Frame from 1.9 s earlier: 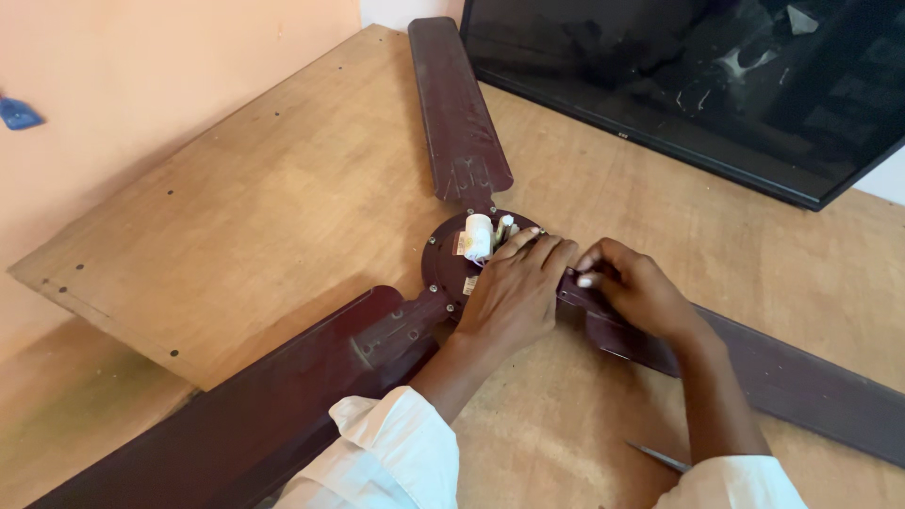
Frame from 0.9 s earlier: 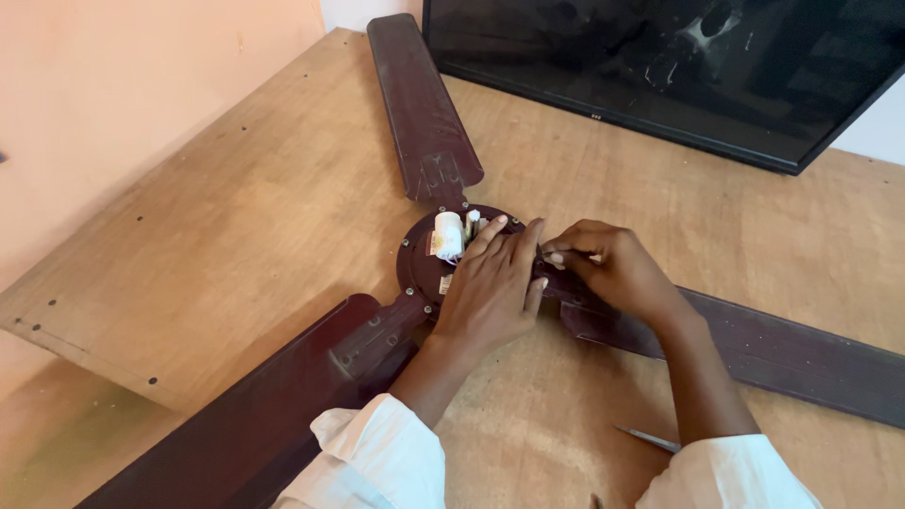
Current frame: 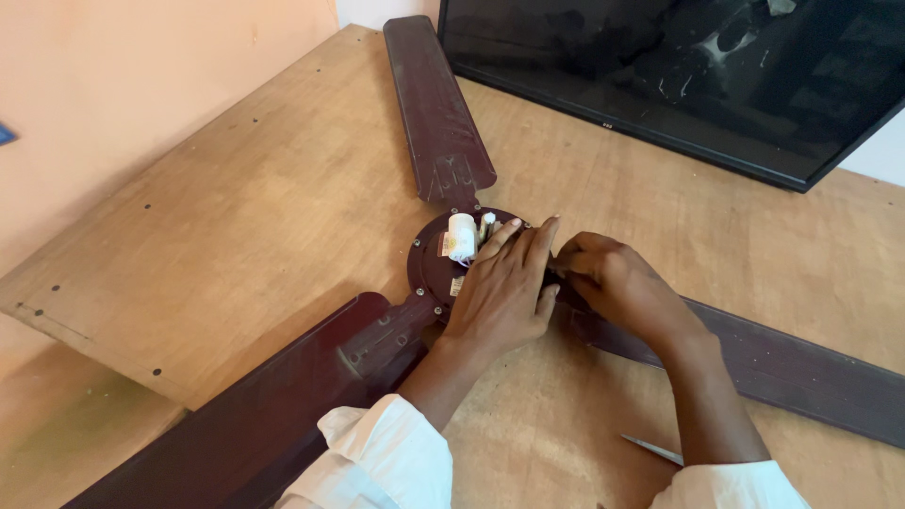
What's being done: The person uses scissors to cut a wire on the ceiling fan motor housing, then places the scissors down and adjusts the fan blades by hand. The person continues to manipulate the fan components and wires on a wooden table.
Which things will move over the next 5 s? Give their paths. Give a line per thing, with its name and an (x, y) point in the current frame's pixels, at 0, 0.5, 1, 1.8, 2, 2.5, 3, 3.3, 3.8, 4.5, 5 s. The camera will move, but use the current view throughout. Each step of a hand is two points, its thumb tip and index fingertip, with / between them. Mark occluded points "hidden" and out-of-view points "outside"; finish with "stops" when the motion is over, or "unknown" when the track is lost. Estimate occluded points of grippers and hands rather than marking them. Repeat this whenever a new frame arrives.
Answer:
black-handled scissors: (666, 454) (666, 454) (666, 454) (666, 454) (666, 454) (666, 454) (666, 454) (666, 454) (666, 454) (666, 454) (718, 482)
left hand: (553, 288)/(550, 214) (542, 278)/(549, 209) (525, 274)/(547, 209) (529, 275)/(552, 212) (527, 283)/(548, 216) (526, 279)/(550, 217) (527, 271)/(551, 214) (526, 278)/(552, 218) (528, 275)/(555, 233) (533, 277)/(558, 254) (539, 277)/(560, 258)
right hand: (573, 283)/(560, 265) (563, 281)/(554, 264) (557, 270)/(562, 262) (552, 264)/(567, 273) (549, 261)/(570, 275) (570, 276)/(556, 263) (561, 274)/(559, 260) (553, 263)/(569, 266) (585, 230)/(603, 241) (699, 265)/(704, 257) (723, 486)/(726, 459)

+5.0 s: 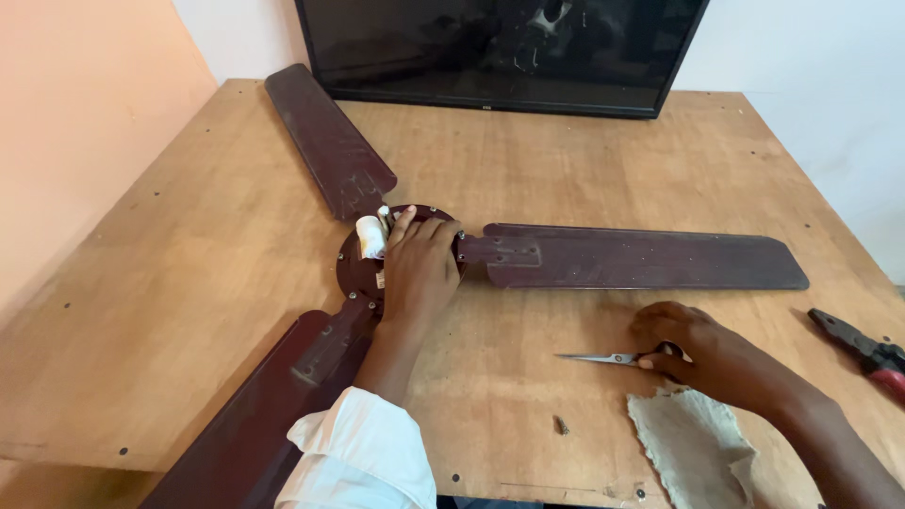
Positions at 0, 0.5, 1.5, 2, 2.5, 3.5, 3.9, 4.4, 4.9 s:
black-handled scissors: (628, 359) (631, 359) (525, 186) (490, 155) (465, 175) (465, 168) (453, 170) (444, 170) (439, 170)
left hand: (444, 246)/(457, 224) (441, 245)/(454, 224) (446, 243)/(453, 215) (442, 240)/(448, 203) (437, 239)/(453, 201) (450, 220)/(462, 208) (453, 220)/(461, 211) stops
right hand: (638, 363)/(638, 342) (650, 380)/(650, 353) (550, 186)/(551, 159) (507, 162)/(503, 134) (474, 174)/(465, 142) (471, 155)/(481, 117) (467, 156)/(455, 128) (472, 156)/(454, 124) (463, 157)/(449, 127)

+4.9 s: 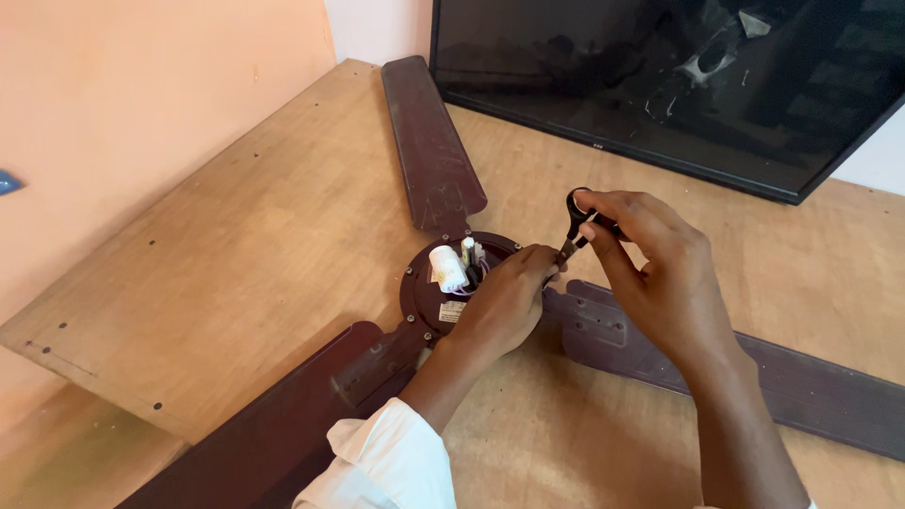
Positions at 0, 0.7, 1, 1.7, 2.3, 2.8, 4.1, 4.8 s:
left hand: (539, 277)/(552, 270) (534, 284)/(556, 273) (534, 282)/(557, 272) (533, 287)/(557, 270) (534, 289)/(558, 275) (534, 292)/(563, 258) stops
right hand: (587, 227)/(582, 191) (602, 236)/(589, 189) (603, 257)/(581, 202) (577, 233)/(603, 189) (581, 225)/(605, 198) (597, 230)/(595, 206) (582, 241)/(590, 227) (582, 229)/(594, 202)

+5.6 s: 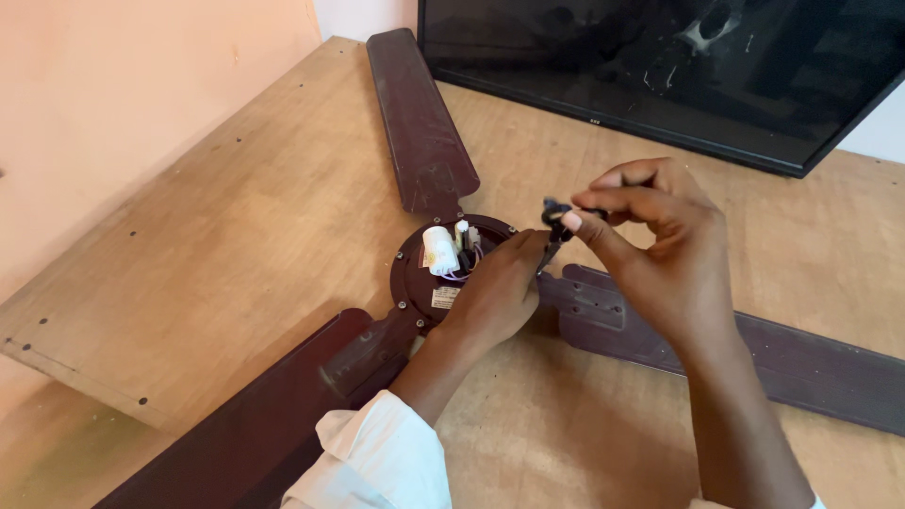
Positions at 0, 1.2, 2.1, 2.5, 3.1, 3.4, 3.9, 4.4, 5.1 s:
black-handled scissors: (557, 236) (575, 239) (580, 237) (554, 233) (559, 223) (563, 225) (562, 235) (573, 227) (574, 237)
left hand: (526, 278)/(549, 242) (522, 276)/(556, 239) (523, 278)/(555, 241) (527, 275)/(548, 238) (541, 262)/(550, 241) (540, 263)/(551, 245) (536, 269)/(557, 246) (533, 271)/(552, 256) (529, 275)/(554, 265)
right hand: (570, 217)/(578, 196) (576, 207)/(575, 192) (575, 227)/(594, 190) (564, 238)/(561, 211) (573, 214)/(561, 159) (584, 221)/(568, 178) (570, 211)/(588, 201) (583, 231)/(580, 181) (585, 206)/(600, 168)

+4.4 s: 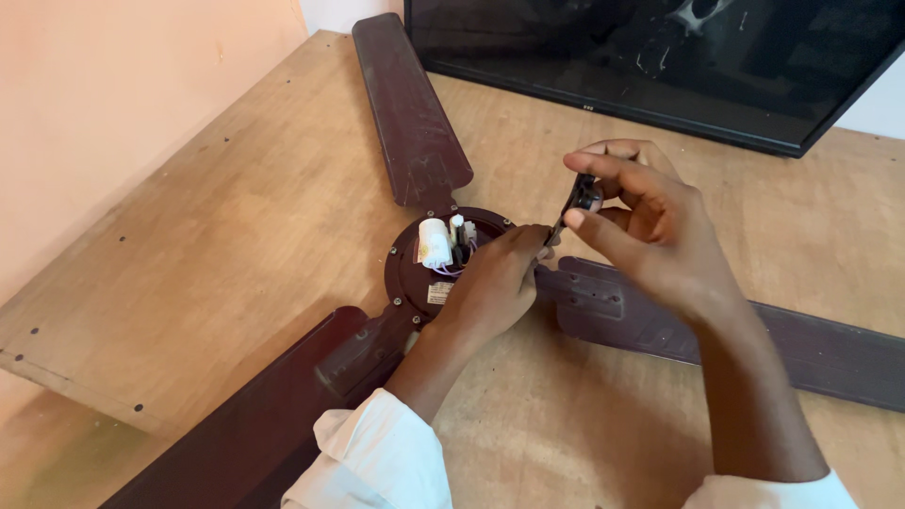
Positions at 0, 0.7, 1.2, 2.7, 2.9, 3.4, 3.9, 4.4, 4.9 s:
black-handled scissors: (566, 216) (568, 227) (564, 229) (571, 229) (585, 231) (583, 242) (582, 250) (580, 256) (562, 234)
right hand: (576, 220)/(572, 169) (577, 195)/(591, 154) (571, 219)/(562, 180) (566, 201)/(600, 178) (586, 189)/(627, 184) (602, 188)/(613, 181) (605, 219)/(582, 210) (613, 285)/(591, 238) (553, 202)/(596, 217)

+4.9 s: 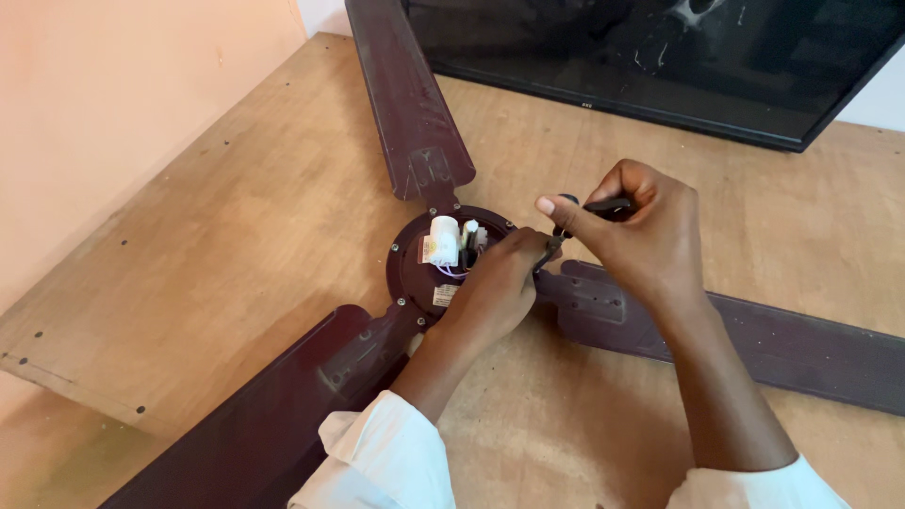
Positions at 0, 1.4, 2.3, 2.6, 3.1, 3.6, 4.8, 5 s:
black-handled scissors: (561, 233) (582, 248) (564, 227) (562, 223) (570, 232) (619, 237) (580, 425) (582, 425)
right hand: (552, 202)/(595, 216) (591, 287)/(551, 197) (545, 240)/(560, 225) (536, 223)/(557, 216) (554, 205)/(581, 206) (640, 232)/(627, 212) (628, 482)/(598, 428) outside/(613, 504)

